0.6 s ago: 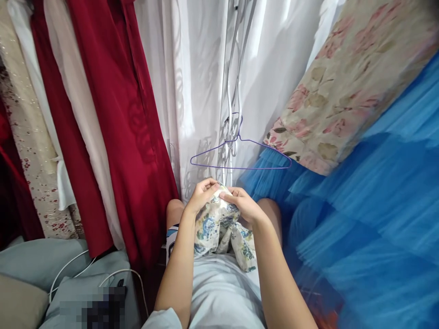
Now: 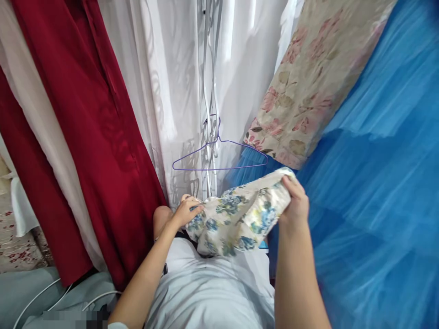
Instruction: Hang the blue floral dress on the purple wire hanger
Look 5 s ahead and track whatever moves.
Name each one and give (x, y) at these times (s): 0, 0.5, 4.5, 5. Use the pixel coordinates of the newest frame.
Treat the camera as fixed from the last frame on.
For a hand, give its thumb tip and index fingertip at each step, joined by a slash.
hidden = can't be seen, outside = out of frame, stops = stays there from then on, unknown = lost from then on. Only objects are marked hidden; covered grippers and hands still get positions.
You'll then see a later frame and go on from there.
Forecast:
blue floral dress: (235, 219) (206, 221) hidden (199, 202)
purple wire hanger: (219, 154) (219, 154) hidden (208, 161)
left hand: (203, 207)/(199, 213) (171, 185)/(172, 186) unknown
right hand: (277, 181)/(274, 178) (231, 201)/(231, 193) (224, 233)/(217, 239) (206, 200)/(208, 202)

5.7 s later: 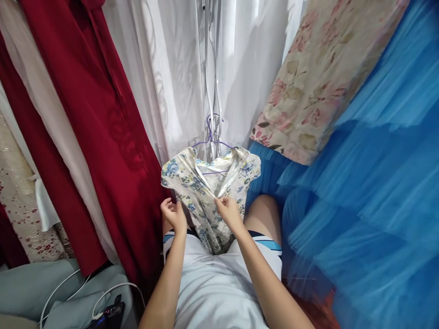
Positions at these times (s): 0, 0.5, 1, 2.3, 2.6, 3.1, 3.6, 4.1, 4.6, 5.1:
blue floral dress: (211, 196) (210, 189) (212, 189) (214, 199) (216, 219) (232, 221) (250, 211) (231, 192) (214, 194) (214, 195)
purple wire hanger: (213, 155) (213, 155) (213, 155) (213, 155) (213, 155) (213, 155) (213, 155) (213, 155) (200, 150) (203, 152)
left hand: (182, 202)/(175, 197) (214, 207)/(215, 210) (212, 199)/(214, 195) unknown
right hand: (216, 199)/(218, 209) (213, 181)/(213, 190) (212, 149)/(211, 156) (216, 196)/(215, 205) (217, 205)/(216, 197) (244, 192)/(240, 198) (269, 171)/(266, 175) (245, 141)/(251, 147) (237, 154)/(239, 159) (233, 156)/(231, 157)

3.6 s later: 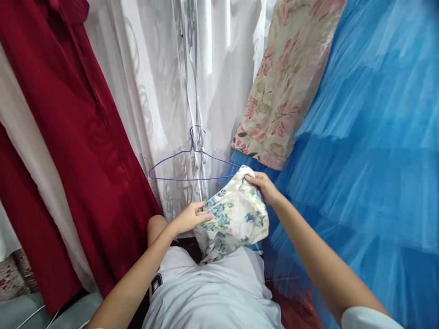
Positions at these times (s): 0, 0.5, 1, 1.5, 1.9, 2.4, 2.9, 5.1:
blue floral dress: (232, 217) (214, 199) (199, 202) (199, 203) (197, 200) (196, 197) (198, 198) (200, 193)
purple wire hanger: (195, 164) (195, 164) (185, 161) (187, 161) (189, 159) (188, 157) (190, 159) (200, 143)
left hand: (213, 215)/(214, 213) (186, 198)/(179, 206) (158, 182)/(159, 182) unknown
right hand: (245, 177)/(244, 181) (224, 151)/(230, 155) (217, 163)/(220, 167) (215, 165)/(213, 166) (213, 166)/(209, 166) (212, 166)/(208, 167) (215, 165)/(210, 165) (226, 165)/(224, 139)

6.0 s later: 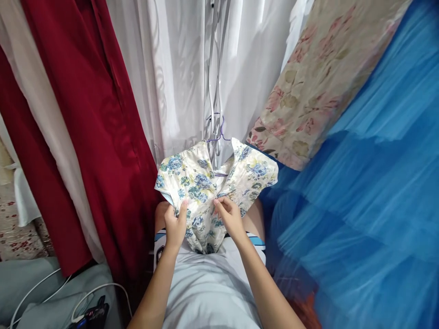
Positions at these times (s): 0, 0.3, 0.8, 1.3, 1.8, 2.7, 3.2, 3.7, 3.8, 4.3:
blue floral dress: (210, 192) (210, 192) (221, 190) (217, 187) (220, 195) (236, 198) (232, 221) (236, 231) (243, 229) (213, 205)
left hand: (187, 203)/(185, 203) (186, 204)/(184, 201) (218, 213)/(220, 215) (219, 221)/(226, 218) (213, 142)/(215, 146) (202, 185)/(205, 186) (242, 192)/(246, 189) (221, 238)/(214, 239) (222, 254)/(214, 248) (177, 185)/(173, 188)
right hand: (215, 200)/(214, 206) (214, 200)/(216, 206) (221, 201)/(224, 212) (228, 146)/(228, 150) (221, 161)/(225, 168) (259, 197)/(257, 204) (237, 196)/(226, 197) (241, 208)/(237, 209) (243, 205)/(246, 209) (238, 168)/(244, 174)

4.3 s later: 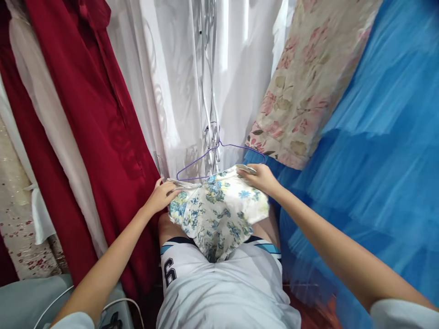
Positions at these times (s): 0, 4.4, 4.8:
blue floral dress: (218, 210) (211, 203) (209, 200)
purple wire hanger: (220, 158) hidden (207, 163)
right hand: (239, 172)/(246, 178) (213, 212)/(217, 217) (210, 216)/(212, 220)

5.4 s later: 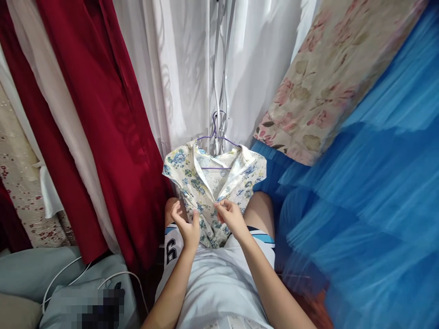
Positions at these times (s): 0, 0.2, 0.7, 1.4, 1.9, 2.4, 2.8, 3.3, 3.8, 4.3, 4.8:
blue floral dress: (213, 192) (215, 189) (216, 187) (217, 189) (215, 189) (220, 194) (226, 213) (253, 220) (228, 189) (215, 185) (219, 182)
purple wire hanger: (215, 151) (215, 151) (215, 151) (215, 151) (215, 151) (215, 151) (215, 151) (215, 151) (215, 151) (209, 145) (213, 139)
left hand: (198, 211)/(184, 203) (213, 211)/(210, 206) (217, 213)/(217, 214) (219, 148)/(219, 150) (198, 136)/(198, 141) (179, 170)/(176, 175) (228, 179)/(226, 184) (248, 208)/(251, 212) (195, 185)/(192, 185) (176, 163)/(177, 161) unknown
right hand: (214, 203)/(218, 211) (212, 206)/(216, 214) (217, 153)/(219, 158) (218, 149)/(223, 156) (215, 164)/(220, 169) (218, 181)/(222, 187) (222, 199)/(222, 194) (261, 183)/(260, 188) (242, 140)/(247, 148) (229, 147)/(242, 150) (231, 145)/(231, 150)

